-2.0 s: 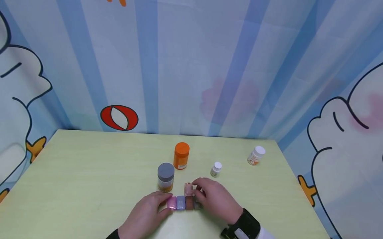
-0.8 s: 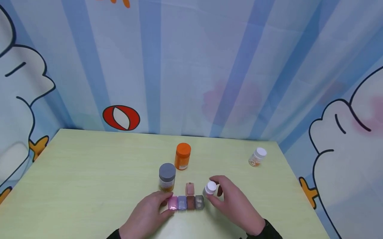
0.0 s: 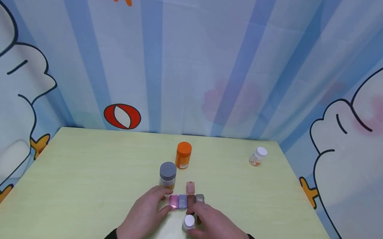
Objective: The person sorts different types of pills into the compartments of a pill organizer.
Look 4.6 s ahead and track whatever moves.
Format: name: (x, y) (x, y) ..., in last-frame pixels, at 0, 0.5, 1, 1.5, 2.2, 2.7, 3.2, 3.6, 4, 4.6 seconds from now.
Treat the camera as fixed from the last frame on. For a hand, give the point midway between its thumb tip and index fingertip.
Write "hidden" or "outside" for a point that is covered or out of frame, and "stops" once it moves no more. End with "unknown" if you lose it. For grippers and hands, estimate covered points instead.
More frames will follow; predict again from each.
left hand: (175, 195) (189, 214) (190, 217) (191, 220) stops
right hand: (188, 218) (187, 213) (182, 213) (182, 214) (185, 216) (183, 214) stops

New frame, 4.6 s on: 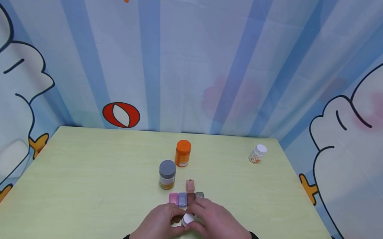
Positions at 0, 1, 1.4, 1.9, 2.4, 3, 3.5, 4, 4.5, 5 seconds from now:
small white bottle cap: (189, 218) (188, 219) (189, 218) (188, 219) (188, 218) (188, 218) (190, 211) (218, 200) (223, 204) (224, 203)
left hand: (190, 218) (191, 217) (190, 219) (190, 217) (190, 218) (189, 218) (189, 218) (190, 218) (189, 218) (182, 200)
right hand: (183, 211) (183, 213) (184, 213) (183, 212) (182, 211) (183, 209) (187, 204) (217, 198) (220, 202) (191, 209)

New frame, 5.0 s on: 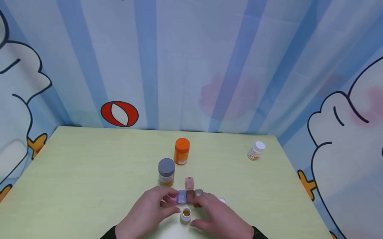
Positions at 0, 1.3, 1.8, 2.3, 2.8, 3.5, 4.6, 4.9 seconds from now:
small white pill bottle: (186, 216) (199, 192) (196, 194) (194, 194) (191, 194) (191, 191) (199, 197) (191, 214)
left hand: (181, 198) (176, 192) stops
right hand: (190, 207) (197, 188) (193, 190) (191, 189) (187, 187) (190, 185) (197, 193) (189, 208)

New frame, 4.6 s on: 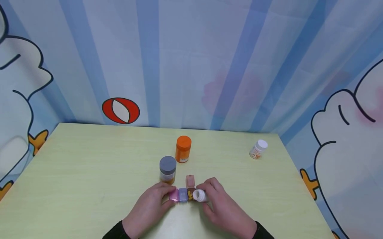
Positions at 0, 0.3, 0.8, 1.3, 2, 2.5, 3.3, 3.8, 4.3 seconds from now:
small white pill bottle: (200, 196) (192, 213) (191, 217) stops
small white bottle cap: hidden (224, 200) (224, 200) (224, 200) (197, 210) (192, 216) stops
left hand: (178, 190) (178, 191) (176, 189) (192, 206) (193, 211) stops
right hand: (198, 192) (190, 207) (204, 195) (220, 195) (194, 206) (188, 212) (190, 210) stops

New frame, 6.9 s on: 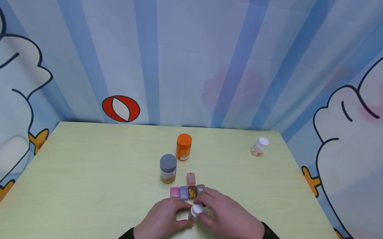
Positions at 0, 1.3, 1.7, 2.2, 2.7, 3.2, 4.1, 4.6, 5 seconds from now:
small white pill bottle: (195, 213) (242, 149) stops
small white bottle cap: (197, 208) (245, 145) stops
left hand: (193, 209) (192, 208) (188, 195) (179, 187) stops
right hand: (195, 203) (239, 142) (214, 162) (196, 175) (193, 181) (191, 188) (184, 190) stops

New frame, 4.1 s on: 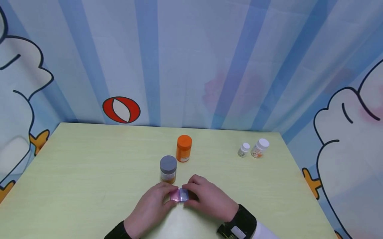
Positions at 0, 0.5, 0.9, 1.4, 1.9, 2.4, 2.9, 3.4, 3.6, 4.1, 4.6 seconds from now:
left hand: (179, 190) (179, 190) (179, 190) (179, 190) (179, 190) (179, 191) (179, 190) (179, 190) (179, 189) (174, 187) (168, 167)
right hand: (184, 191) (183, 192) (184, 192) (184, 191) (184, 191) (184, 180) (185, 177) (185, 181) (189, 181) (197, 186) (196, 189)

